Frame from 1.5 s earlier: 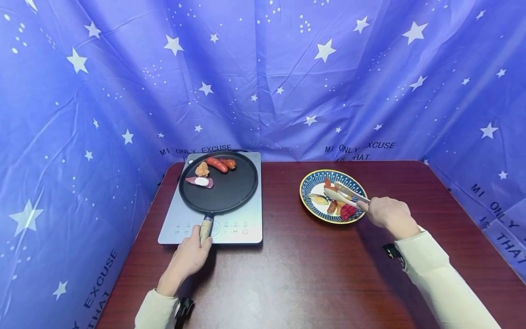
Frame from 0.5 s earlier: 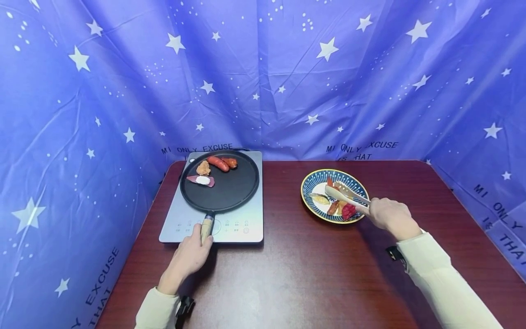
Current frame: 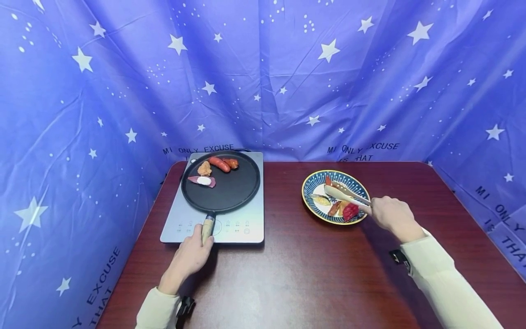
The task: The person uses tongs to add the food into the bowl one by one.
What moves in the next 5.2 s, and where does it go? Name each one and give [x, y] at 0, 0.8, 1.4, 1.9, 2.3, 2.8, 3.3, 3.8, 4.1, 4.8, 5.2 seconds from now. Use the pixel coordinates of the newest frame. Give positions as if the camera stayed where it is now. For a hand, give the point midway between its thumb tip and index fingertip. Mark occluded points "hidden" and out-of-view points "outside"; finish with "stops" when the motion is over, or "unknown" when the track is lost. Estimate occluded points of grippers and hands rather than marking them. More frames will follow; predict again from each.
wooden tongs: [353, 199] [355, 198] [352, 197] [350, 193] [342, 188] [329, 183] [316, 179] [299, 179] [290, 181] [274, 187] [268, 188]
orange-red chicken wing: [331, 185] [330, 183] [325, 178] [319, 171] [310, 166] [297, 160] [282, 159] [267, 161] [257, 163] [243, 173] [237, 176]
right hand: [376, 212] [376, 210] [374, 209] [371, 204] [364, 199] [353, 195] [338, 193] [321, 193] [312, 193] [296, 197] [288, 198]

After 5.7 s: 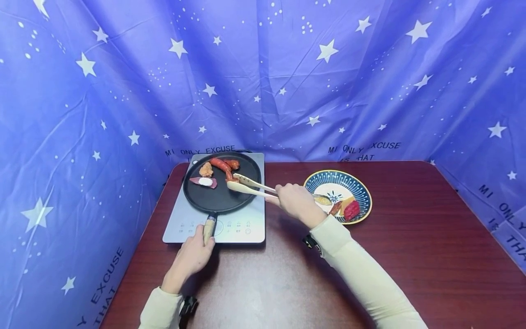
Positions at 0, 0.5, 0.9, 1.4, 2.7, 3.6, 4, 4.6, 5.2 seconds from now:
wooden tongs: [261, 189] [255, 190] [252, 188] [249, 185] [245, 181] [242, 180] [242, 181] [242, 178] [267, 172]
orange-red chicken wing: [232, 177] [227, 178] [224, 175] [223, 172] [220, 170] [218, 169] [218, 169] [218, 173] [218, 174]
right hand: [280, 199] [274, 199] [271, 196] [267, 193] [260, 188] [257, 186] [257, 185] [257, 183] [285, 179]

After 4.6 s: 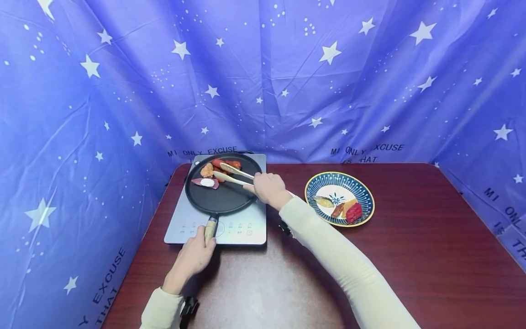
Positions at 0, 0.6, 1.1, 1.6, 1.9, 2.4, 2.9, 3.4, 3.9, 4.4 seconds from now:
wooden tongs: [243, 179] [269, 173] [319, 178] [342, 193] [353, 202] [356, 207] [356, 208] [357, 205] stops
yellow mussel: [325, 202] [325, 202] [325, 202] [325, 202] [325, 202] [325, 202] [324, 199] [325, 197] [324, 195] [327, 187]
right hand: [259, 185] [287, 180] [334, 188] [360, 203] [369, 211] [373, 214] [374, 217] [374, 213] stops

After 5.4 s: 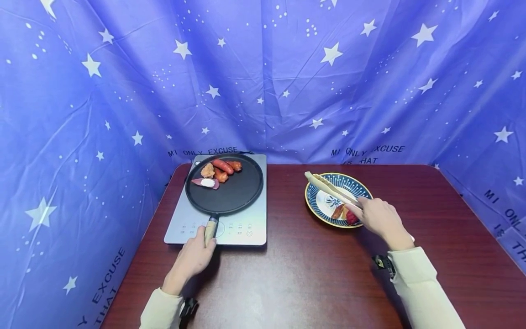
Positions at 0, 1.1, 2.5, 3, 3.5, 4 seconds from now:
wooden tongs: [346, 199] [313, 191] [277, 198] [267, 201] [264, 205] [259, 203]
yellow mussel: [313, 179] [282, 172] [243, 185] [233, 192] [231, 195] [226, 195]
right hand: [362, 209] [331, 205] [294, 208] [284, 210] [279, 211] [274, 210]

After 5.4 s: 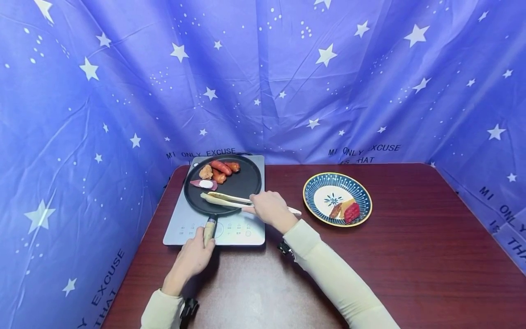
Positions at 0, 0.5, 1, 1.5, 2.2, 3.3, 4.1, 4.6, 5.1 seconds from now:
wooden tongs: [242, 203] [241, 201] [240, 198] [241, 200] [249, 199] [326, 194] [375, 212] [393, 221] [404, 220]
right hand: [256, 207] [253, 205] [254, 203] [254, 206] [264, 207] [338, 204] [390, 222] [409, 232] [418, 231]

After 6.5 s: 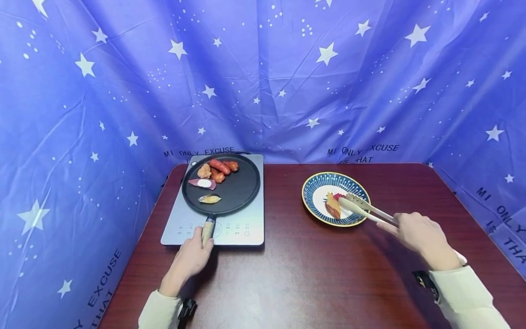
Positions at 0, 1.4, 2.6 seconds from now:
wooden tongs: [381, 217] [372, 210] [362, 203]
dark red meat piece: [342, 200] [339, 191] [328, 180]
right hand: [396, 228] [385, 219] [375, 214]

